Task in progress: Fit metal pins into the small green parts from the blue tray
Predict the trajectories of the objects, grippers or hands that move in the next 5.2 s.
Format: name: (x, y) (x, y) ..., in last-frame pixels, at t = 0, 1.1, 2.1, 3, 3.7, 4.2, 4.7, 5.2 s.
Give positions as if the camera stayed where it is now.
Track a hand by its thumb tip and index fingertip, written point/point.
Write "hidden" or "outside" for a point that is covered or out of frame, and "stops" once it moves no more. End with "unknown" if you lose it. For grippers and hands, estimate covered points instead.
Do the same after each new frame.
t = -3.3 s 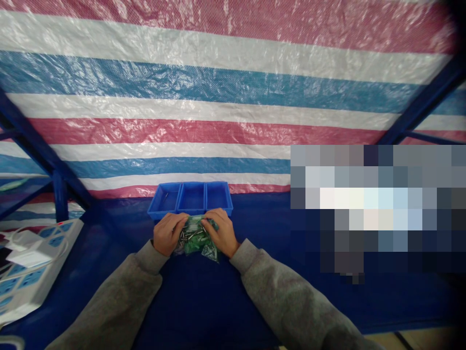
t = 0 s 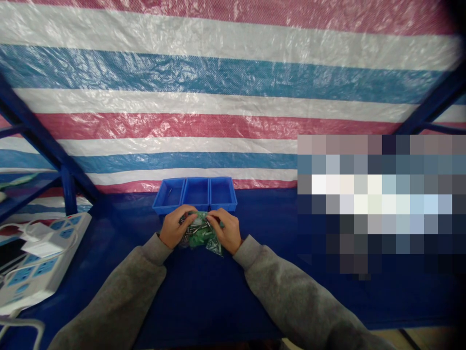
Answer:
left hand: (196, 216)/(197, 213) (192, 213)/(192, 209) (194, 217)/(196, 215) (191, 218)/(191, 222) (194, 220)/(195, 218) stops
right hand: (211, 218)/(206, 217) (216, 217)/(207, 208) (212, 218)/(207, 216) (211, 219)/(206, 217) (211, 219)/(208, 214) (208, 221)/(207, 221) (209, 221)/(206, 221) (204, 225)/(202, 224)

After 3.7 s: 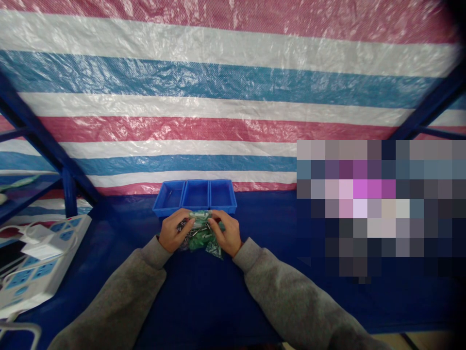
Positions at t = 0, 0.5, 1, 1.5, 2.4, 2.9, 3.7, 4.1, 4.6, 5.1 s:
small clear bag with green part: (200, 217) (200, 220) (201, 222) (198, 221) (200, 213) (201, 220) (201, 221) (200, 219) (198, 196) (198, 196)
left hand: (194, 222)/(195, 220) (195, 223)/(194, 218) (195, 224)/(198, 220) (192, 222)/(194, 220) (193, 218)/(192, 216) (196, 223)/(198, 217) (199, 224)/(197, 218) (196, 221)/(195, 214) (193, 194)/(188, 181) (197, 218)/(200, 216)
right hand: (211, 222)/(208, 216) (208, 224)/(207, 223) (209, 223)/(206, 223) (204, 228)/(202, 226) (213, 221)/(207, 207) (210, 222)/(206, 218) (209, 223)/(205, 223) (210, 222)/(204, 219) (217, 217)/(209, 215) (215, 216)/(210, 215)

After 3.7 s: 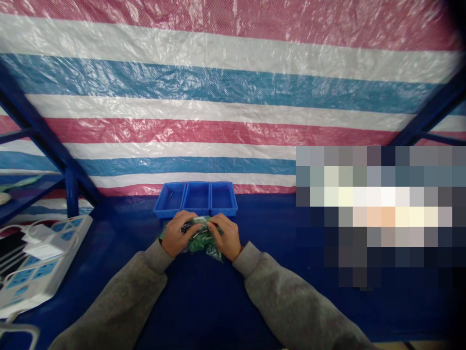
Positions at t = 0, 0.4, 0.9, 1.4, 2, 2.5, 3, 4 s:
small clear bag with green part: (202, 223) (201, 221) (199, 198) stops
left hand: (200, 226)/(198, 220) (196, 223)/(196, 216) (194, 195)/(190, 183) (198, 220)/(201, 218) (201, 232)/(199, 228) (200, 230)/(200, 230) (195, 221)/(195, 222) (197, 224)/(198, 223)
right hand: (209, 225)/(205, 225) (211, 224)/(205, 221) (218, 220)/(210, 217) (216, 218)/(210, 217) (209, 231)/(210, 229) (207, 230)/(205, 230) (204, 231)/(201, 230) (209, 221)/(206, 222)

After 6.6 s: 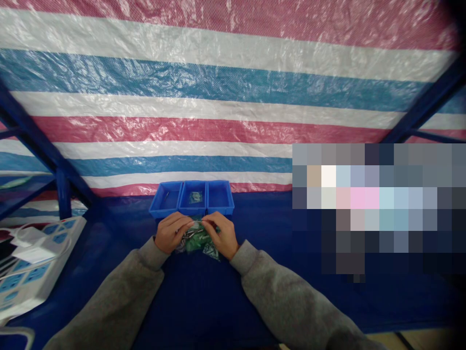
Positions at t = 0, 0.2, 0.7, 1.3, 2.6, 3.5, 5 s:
left hand: (191, 225)/(194, 224) (192, 226)/(193, 227) (191, 227)/(198, 218) (188, 222)/(194, 215) (190, 222)/(194, 218) (189, 222)/(192, 220) (191, 225)/(194, 223)

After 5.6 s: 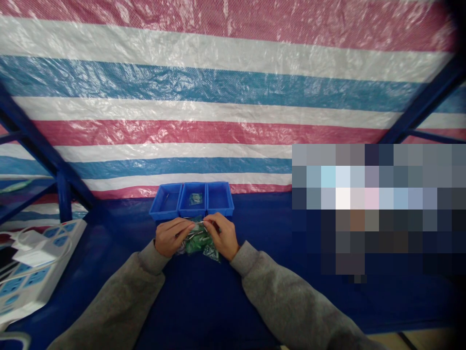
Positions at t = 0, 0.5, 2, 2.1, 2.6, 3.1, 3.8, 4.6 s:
left hand: (191, 228)/(195, 226) (191, 228)/(196, 225) (184, 220)/(188, 219) (185, 221)/(188, 217) (186, 222)/(192, 213) (187, 221)/(188, 219) (191, 224)/(191, 225) (191, 225)/(194, 224)

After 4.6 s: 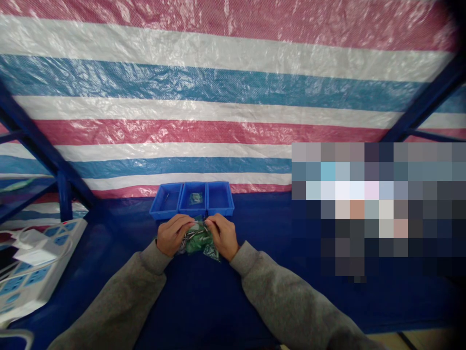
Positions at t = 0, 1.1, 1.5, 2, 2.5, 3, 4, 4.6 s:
left hand: (191, 224)/(195, 223) (187, 224)/(192, 218) (182, 221)/(185, 218) (191, 221)/(193, 215) (185, 220)/(192, 215) (187, 221)/(191, 216) stops

